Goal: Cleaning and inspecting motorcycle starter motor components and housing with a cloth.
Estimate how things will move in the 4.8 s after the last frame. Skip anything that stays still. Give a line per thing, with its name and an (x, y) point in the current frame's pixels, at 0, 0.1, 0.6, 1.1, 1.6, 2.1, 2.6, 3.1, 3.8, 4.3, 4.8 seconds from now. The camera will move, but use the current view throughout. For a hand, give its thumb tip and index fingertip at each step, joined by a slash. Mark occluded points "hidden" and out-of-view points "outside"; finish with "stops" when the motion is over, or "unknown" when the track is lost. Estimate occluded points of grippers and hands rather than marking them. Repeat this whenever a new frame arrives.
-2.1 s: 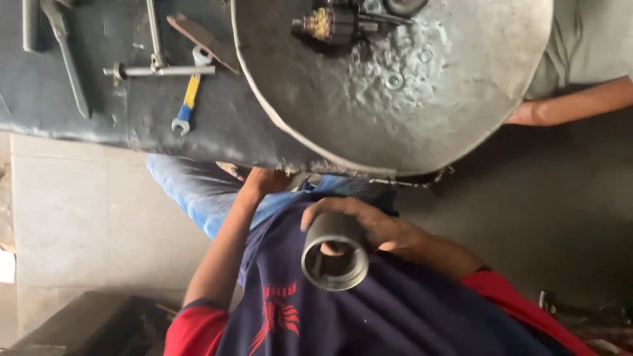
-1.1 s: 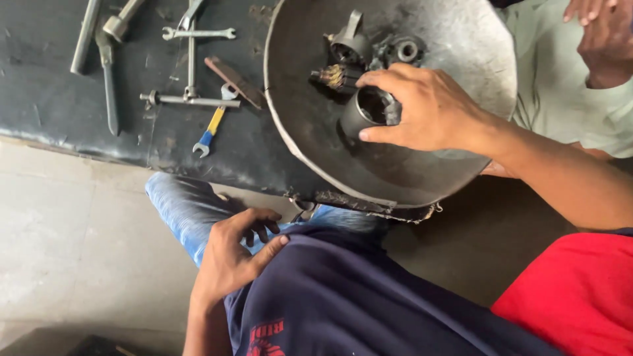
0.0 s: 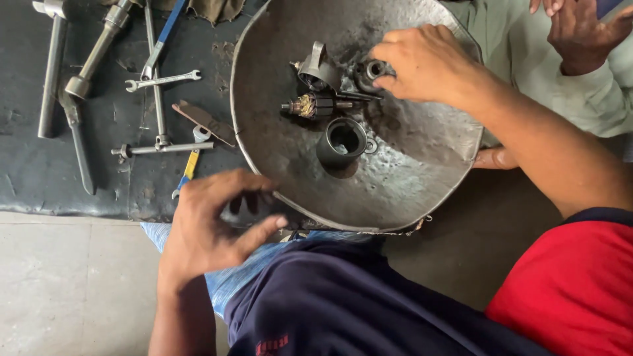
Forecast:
round metal motor end cap: (374, 73) (375, 64) (415, 103) (382, 114) (360, 126) (344, 124) (340, 97) (339, 94) (340, 93) (316, 114) (340, 82)
small dark gray rag: (406, 142) (412, 145) (442, 160) (434, 130) (484, 62) (342, 84) (380, 88) (386, 104) (397, 118) (420, 122) (386, 118)
left hand: (283, 221)/(269, 187) (294, 204)/(280, 166) (395, 160)/(382, 47) (371, 170)/(385, 75) (342, 161)/(376, 94) (334, 98)/(362, 110) (346, 104)/(358, 82) (347, 128)/(344, 56) (342, 132)/(352, 43) (313, 159)/(332, 59) (341, 127)/(346, 44)
right hand: (377, 86)/(378, 58) (384, 79)/(388, 54) (420, 129)/(406, 89) (415, 132)/(403, 105) (499, 54)/(515, 5) (365, 88)/(354, 78) (366, 78)/(374, 71) (366, 107)/(379, 102) (398, 105)/(387, 96) (447, 134)/(469, 97) (362, 104)/(370, 91)

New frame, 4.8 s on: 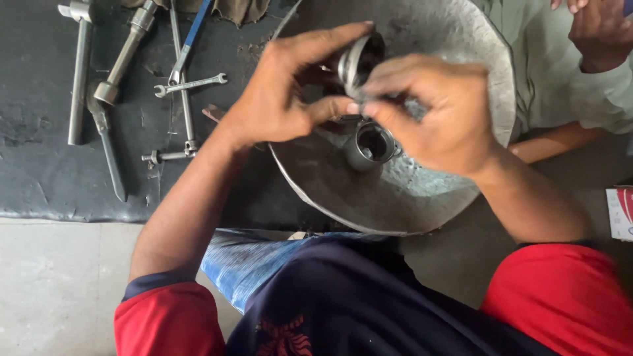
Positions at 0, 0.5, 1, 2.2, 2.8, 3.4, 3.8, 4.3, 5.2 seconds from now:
round metal motor end cap: (360, 63) (352, 67) (352, 64) (367, 67) (373, 85) (371, 88) (366, 84) (354, 84) (365, 79)
small dark gray rag: (401, 104) (375, 36) (389, 106) (491, 26) (461, 107) (417, 116) (385, 87) (381, 97) (400, 106)
left hand: (354, 114)/(362, 29) (346, 109)/(353, 32) (339, 107)/(351, 32) (341, 107)/(359, 14) (340, 120)/(375, 44) (350, 130)/(380, 52) (362, 131)/(376, 44) (352, 120)/(369, 53) (353, 130)/(368, 33)
right hand: (377, 90)/(385, 76) (381, 62)/(380, 55) (369, 102)/(369, 93) (527, 49)/(548, 34) (474, 125)/(513, 99) (426, 120)/(441, 107) (385, 92)/(389, 91) (379, 97)/(402, 112) (405, 113)/(416, 98)

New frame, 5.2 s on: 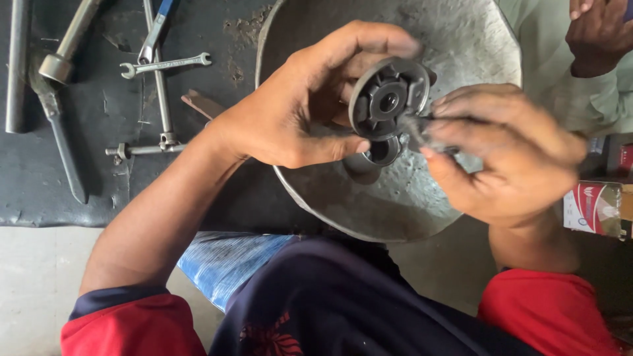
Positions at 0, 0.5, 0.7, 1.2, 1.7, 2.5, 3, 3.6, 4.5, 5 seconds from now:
round metal motor end cap: (389, 100) (378, 87) (386, 101) (396, 101) (394, 89) (392, 99) (369, 80) (375, 99) (355, 105) (361, 115)
small dark gray rag: (420, 131) (402, 94) (415, 96) (421, 121) (439, 118) (429, 105) (423, 132) (429, 107) (384, 97) (452, 132)
left hand: (366, 153)/(401, 49) (369, 129)/(403, 51) (366, 127)/(402, 69) (366, 125)/(419, 71) (384, 139)/(413, 26) (370, 95)/(410, 50) (380, 110)/(363, 19) (392, 143)/(402, 61) (357, 130)/(372, 72) (380, 171)/(391, 87)
right hand: (424, 139)/(441, 126) (398, 92)/(409, 96) (396, 100)/(412, 105) (432, 107)/(461, 85) (440, 116)/(461, 106) (407, 104)/(437, 102) (443, 121)/(454, 84) (429, 126)/(428, 114) (371, 142)/(390, 145) (450, 159)/(481, 129)

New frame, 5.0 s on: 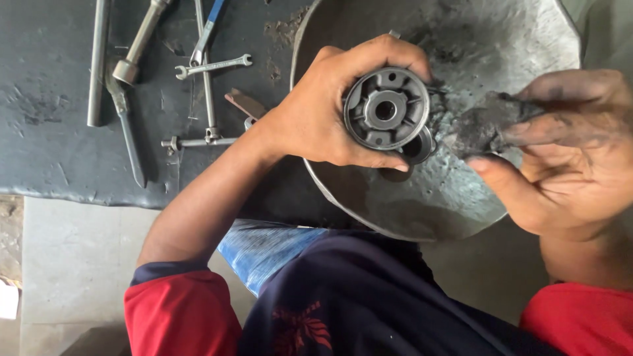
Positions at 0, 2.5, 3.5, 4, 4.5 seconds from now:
round metal motor end cap: (386, 109) (419, 169) (374, 54) hidden hidden
small dark gray rag: (487, 127) (558, 135) (440, 184) (408, 184) (408, 184)
reddish-brown sandpaper strip: (245, 104) (245, 104) (245, 104) (245, 104) (271, 108)
left hand: (405, 167)/(419, 80) (414, 223)/(449, 128) (391, 107)/(368, 13) unknown
right hand: (483, 156)/(521, 124) (540, 104)/(577, 60) (453, 209)/(451, 183) (275, 150)/(282, 144) (311, 98)/(308, 54)

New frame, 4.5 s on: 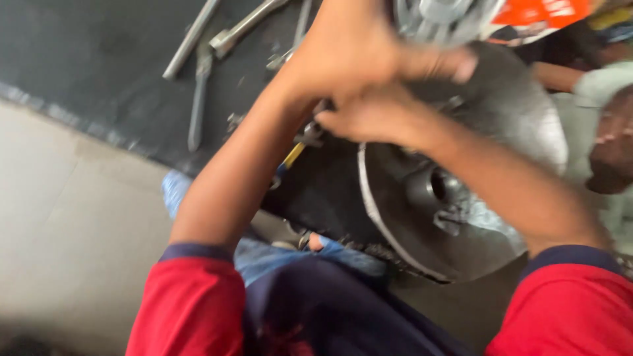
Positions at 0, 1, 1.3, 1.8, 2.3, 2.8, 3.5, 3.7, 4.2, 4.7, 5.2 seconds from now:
round metal motor end cap: hidden (472, 122) (478, 120) (482, 123) (469, 127) (463, 123) (457, 133) (457, 132) (452, 123) (449, 137) (449, 135)
reddish-brown sandpaper strip: (377, 110) (525, 132) (548, 182) (519, 165) (495, 116) (466, 120) (457, 122) (453, 121) (454, 113) (450, 117) (457, 117)
right hand: (362, 112)/(379, 76) (547, 156)/(540, 148) (556, 194)/(570, 179) (524, 185)/(553, 173) (501, 141)/(526, 129) (482, 148)/(503, 132) (476, 132)/(492, 120) (478, 125)/(484, 108) (478, 125)/(477, 108) (477, 129)/(475, 114) (476, 130)/(477, 115)

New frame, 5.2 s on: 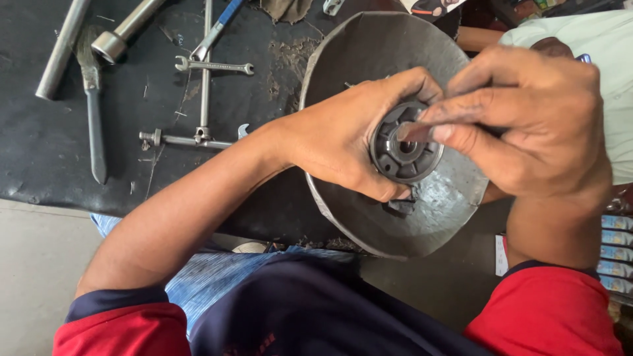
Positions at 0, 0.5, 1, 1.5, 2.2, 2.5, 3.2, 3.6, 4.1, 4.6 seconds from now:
round metal motor end cap: (407, 141) (404, 146) (407, 131) (407, 126) (413, 130) (412, 127) (408, 128) (413, 137) (397, 130) (395, 120)
small dark gray rag: (400, 207) (400, 207) (400, 207) (400, 207) (400, 207) (400, 207) (400, 207) (400, 207) (400, 207) (408, 185)
reddish-brown sandpaper strip: (414, 133) (434, 137) (464, 132) (464, 119) (462, 134) (459, 131) (448, 135) (502, 85) (340, 52) (340, 52)
left hand: (402, 198)/(433, 112) (402, 200)/(431, 118) (421, 170)/(421, 83) (420, 161)/(419, 76) (420, 159)/(422, 78) (423, 158)/(417, 82) (420, 161)/(423, 76) (432, 182)/(432, 89) (419, 164)/(407, 87) (400, 157)/(401, 95)
right hand: (432, 133)/(431, 119) (448, 127)/(449, 114) (454, 134)/(473, 132) (452, 122)/(465, 123) (457, 129)/(465, 130) (458, 133)/(468, 137) (448, 142)/(461, 141) (503, 87)/(509, 72) (360, 36)/(366, 9) (401, 193)/(403, 174)

